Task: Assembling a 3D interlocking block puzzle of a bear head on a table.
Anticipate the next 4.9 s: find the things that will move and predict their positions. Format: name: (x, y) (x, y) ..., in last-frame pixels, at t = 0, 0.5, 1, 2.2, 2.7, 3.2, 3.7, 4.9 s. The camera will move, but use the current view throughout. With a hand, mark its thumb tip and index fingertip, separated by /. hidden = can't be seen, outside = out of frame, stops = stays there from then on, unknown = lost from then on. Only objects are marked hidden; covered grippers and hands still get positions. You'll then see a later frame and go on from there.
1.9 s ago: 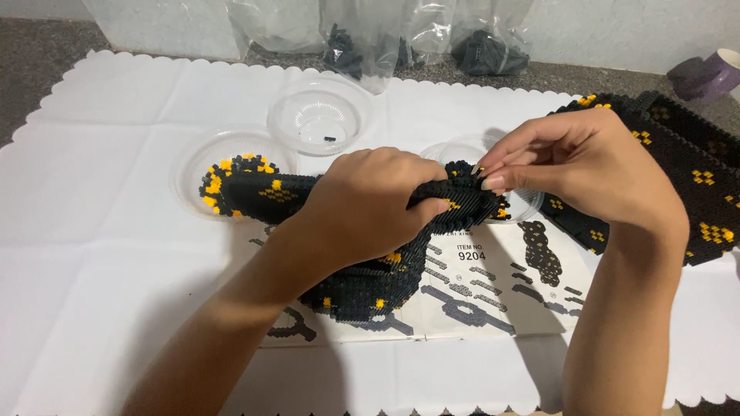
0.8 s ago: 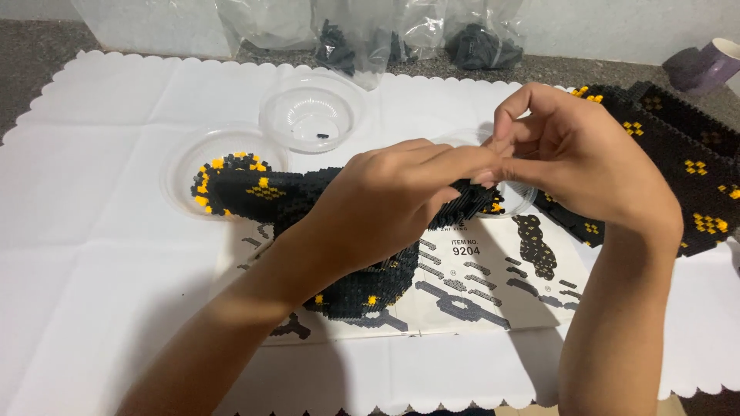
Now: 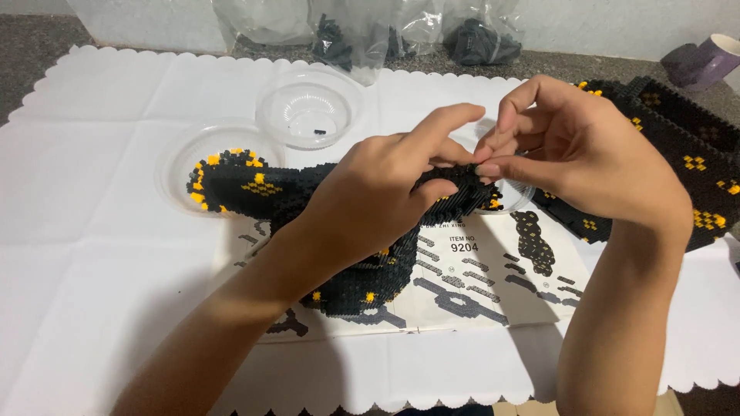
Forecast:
small white plastic mallet: hidden hidden hidden hidden hidden (210, 273) (464, 176) (491, 99)
left hand: (448, 194)/(478, 123) (445, 189)/(483, 105) (446, 190)/(484, 104) (233, 112)/(230, 66) (280, 266)/(288, 236) (188, 310)/(194, 317) (406, 197)/(376, 221) (419, 162)/(434, 136)
right hand: (494, 167)/(504, 140) (491, 166)/(503, 138) (492, 165)/(504, 138) (494, 186)/(488, 151) (469, 218)/(482, 143) (475, 202)/(486, 151) (477, 206)/(489, 147) (476, 207)/(478, 144)

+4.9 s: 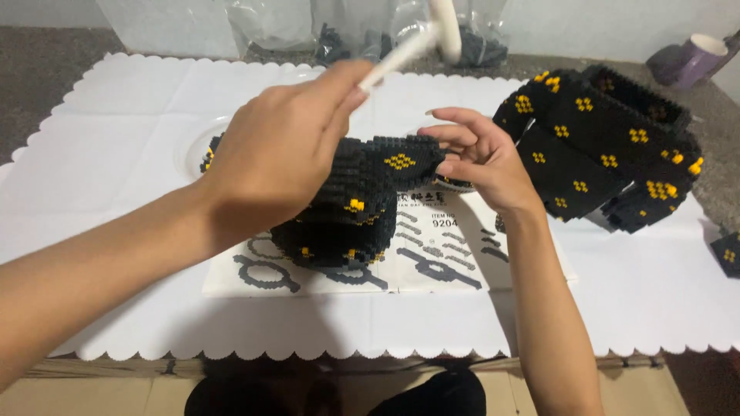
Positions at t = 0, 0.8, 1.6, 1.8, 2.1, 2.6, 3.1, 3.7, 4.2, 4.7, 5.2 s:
small white plastic mallet: (405, 52) (405, 110) (398, 123) (394, 119) (416, 85) (401, 127) (408, 84) (404, 110) (394, 128) (399, 125) (232, 180)
left hand: (355, 97)/(372, 84) (358, 122)/(376, 110) (349, 138)/(379, 120) (345, 136)/(372, 129) (361, 118)/(389, 78) (358, 147)/(378, 144) (356, 119)/(385, 80) (350, 131)/(381, 101) (342, 148)/(373, 132) (344, 144)/(379, 118) (203, 202)/(212, 188)
right hand: (437, 169)/(437, 115) (439, 167)/(441, 122) (439, 168)/(436, 124) (438, 168)/(434, 124) (439, 169)/(433, 126) (439, 167)/(436, 126) (439, 170)/(432, 128) (438, 171)/(431, 129) (439, 169)/(432, 130) (439, 171)/(434, 130) (462, 142)/(454, 136)

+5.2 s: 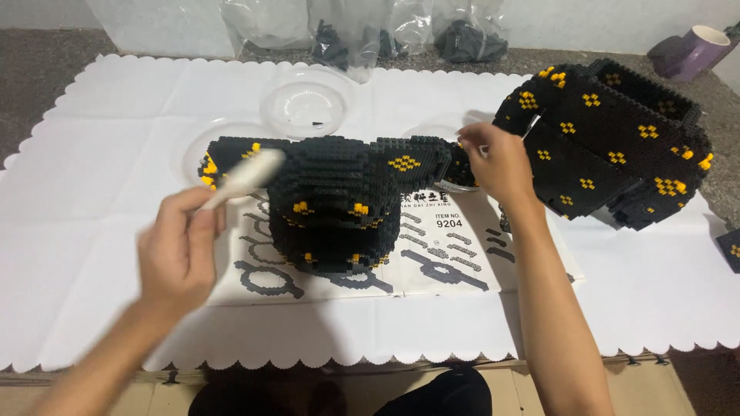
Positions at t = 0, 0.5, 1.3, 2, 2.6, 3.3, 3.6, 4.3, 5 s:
small white plastic mallet: (232, 187) (251, 210) (258, 238) (248, 231) hidden hidden hidden hidden hidden
tiny black block: hidden hidden hidden (474, 140) (474, 141) (478, 139) (474, 129) (451, 128) (459, 126)
left hand: (203, 211)/(212, 196) (249, 229)/(251, 218) (251, 230)/(262, 202) (258, 244)/(266, 202) (263, 215)/(266, 197) (258, 212)/(264, 198) (258, 209)/(262, 195) (260, 207)/(263, 198) (243, 172)/(243, 165)
right hand: (467, 141)/(458, 135) (459, 170)/(448, 152) (472, 146)/(454, 135) (482, 140)/(471, 124) (482, 141)/(470, 126) (482, 148)/(476, 126) (484, 129)/(464, 116) (467, 127)/(445, 140) (466, 122)/(456, 117)

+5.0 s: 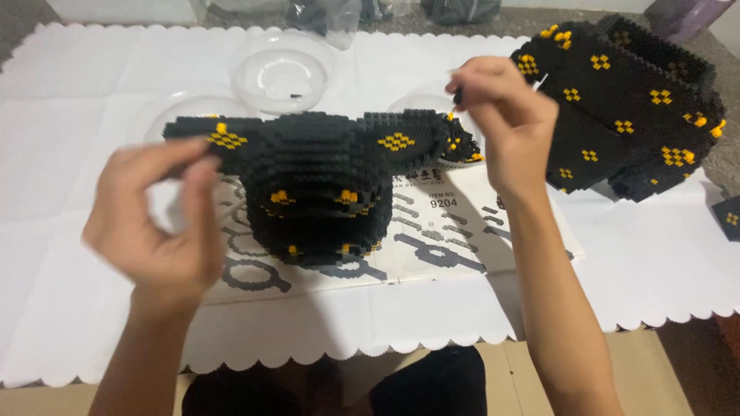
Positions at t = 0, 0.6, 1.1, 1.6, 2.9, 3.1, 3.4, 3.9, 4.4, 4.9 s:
tiny black block: (458, 96) (478, 100) (373, 78) (376, 92) (399, 107) (401, 108) (403, 110) hidden hidden hidden
left hand: (202, 161)/(203, 152) (490, 107)/(485, 98) (375, 78)/(383, 81) (370, 92)/(388, 84) (393, 105)/(402, 112) (391, 102)/(405, 114) (381, 101)/(409, 109) (380, 101)/(398, 117) (411, 79)/(426, 74) (414, 94)/(420, 101)
right hand: (465, 91)/(455, 85) (480, 120)/(509, 98) (510, 68)/(496, 64) (500, 72)/(479, 72) (404, 143)/(404, 118) (404, 143)/(404, 119) (403, 143)/(404, 122) (403, 143)/(404, 125) (401, 140)/(407, 94) (402, 145)/(417, 79)

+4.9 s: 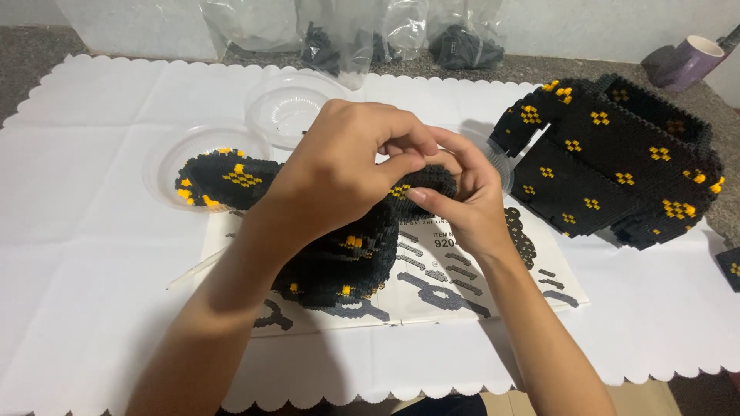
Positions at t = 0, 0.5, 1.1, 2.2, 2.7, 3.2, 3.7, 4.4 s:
left hand: (424, 154)/(429, 159) (419, 156)/(430, 160) (111, 168)/(120, 154) (190, 173)/(196, 159) (219, 193)/(227, 186) (226, 207)/(227, 216) (227, 205)/(230, 212) (220, 206)/(228, 215)
right hand: (410, 193)/(425, 133) (409, 195)/(422, 137) (411, 193)/(420, 146) (455, 196)/(454, 171) (452, 195)/(451, 163) (452, 194)/(447, 155) (455, 192)/(448, 154) (449, 196)/(442, 153)

